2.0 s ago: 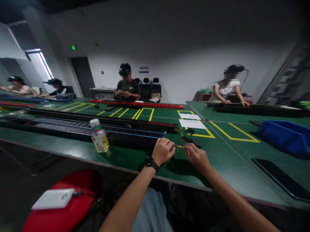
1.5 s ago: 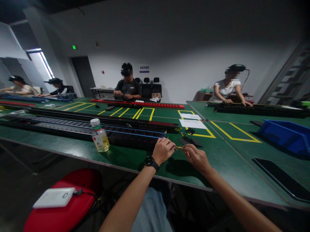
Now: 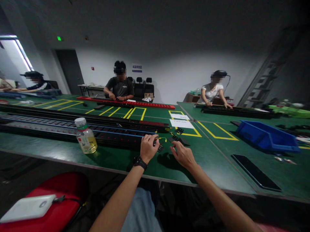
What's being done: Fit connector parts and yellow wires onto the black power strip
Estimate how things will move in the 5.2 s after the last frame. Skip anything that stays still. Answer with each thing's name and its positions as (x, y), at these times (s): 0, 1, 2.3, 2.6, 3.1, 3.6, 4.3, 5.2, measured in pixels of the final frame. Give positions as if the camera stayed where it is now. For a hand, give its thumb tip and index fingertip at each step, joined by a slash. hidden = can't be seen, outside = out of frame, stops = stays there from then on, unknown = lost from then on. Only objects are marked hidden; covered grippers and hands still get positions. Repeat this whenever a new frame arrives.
left hand: (157, 140)/(159, 138) (156, 132)/(156, 134) (156, 133)/(156, 135) stops

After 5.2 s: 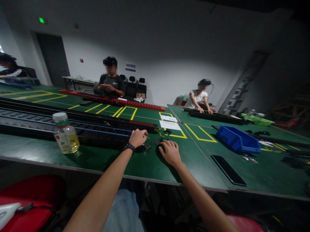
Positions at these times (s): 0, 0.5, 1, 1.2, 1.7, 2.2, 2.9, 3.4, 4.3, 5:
small black plastic cover: (159, 143) (160, 145) (159, 141) (156, 141) (152, 144) (152, 145) (154, 146) (155, 146) (154, 148) (154, 148)
right hand: (160, 147)/(160, 144) (161, 146)/(160, 143) (160, 148)/(159, 145) (157, 147)/(155, 146) (154, 147)/(150, 145) (155, 146)/(151, 143) (152, 147)/(149, 143) (154, 147)/(154, 146) (153, 149)/(153, 150) (152, 148)/(152, 150)

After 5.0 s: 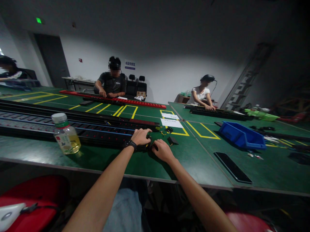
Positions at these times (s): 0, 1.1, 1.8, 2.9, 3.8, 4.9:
left hand: (149, 139)/(152, 132) (149, 139)/(151, 132) (149, 139)/(151, 131) (147, 133)/(148, 130) stops

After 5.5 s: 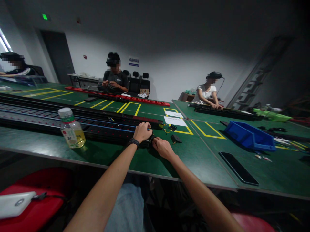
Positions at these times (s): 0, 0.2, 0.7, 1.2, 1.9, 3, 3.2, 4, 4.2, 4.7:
small black plastic cover: hidden hidden (154, 142) (155, 142) (173, 137) (172, 136) (172, 136) (171, 135) (171, 135) hidden
left hand: (149, 130)/(150, 128) (149, 130)/(150, 128) (149, 130)/(150, 128) (149, 130)/(150, 127) (150, 130)/(151, 128) (152, 156)/(150, 161) stops
right hand: (153, 142)/(153, 144) (153, 142)/(153, 144) (153, 142)/(154, 143) (153, 143)/(154, 144) (177, 137)/(177, 135) (174, 141)/(170, 141) (174, 140)/(170, 140) (169, 140)/(165, 140) (169, 140)/(165, 139) (170, 142)/(164, 137)

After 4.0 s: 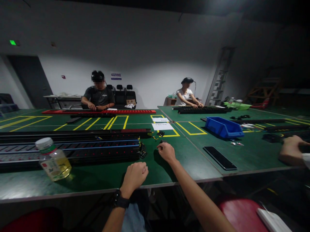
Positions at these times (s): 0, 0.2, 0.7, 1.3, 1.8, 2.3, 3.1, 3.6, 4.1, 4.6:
left hand: (145, 168)/(144, 174) (145, 168)/(143, 174) (145, 168)/(143, 174) (145, 167)/(144, 174) (145, 167)/(144, 174) (149, 167)/(144, 173) (148, 164)/(147, 167) (147, 166)/(146, 169) stops
right hand: (160, 148)/(157, 148) (160, 147)/(157, 147) (161, 149)/(154, 146) (161, 148)/(156, 149) (156, 149)/(155, 148) (151, 158)/(151, 156) (150, 164)/(150, 162) (149, 160)/(150, 161) (153, 145)/(155, 148) (153, 152)/(152, 153)

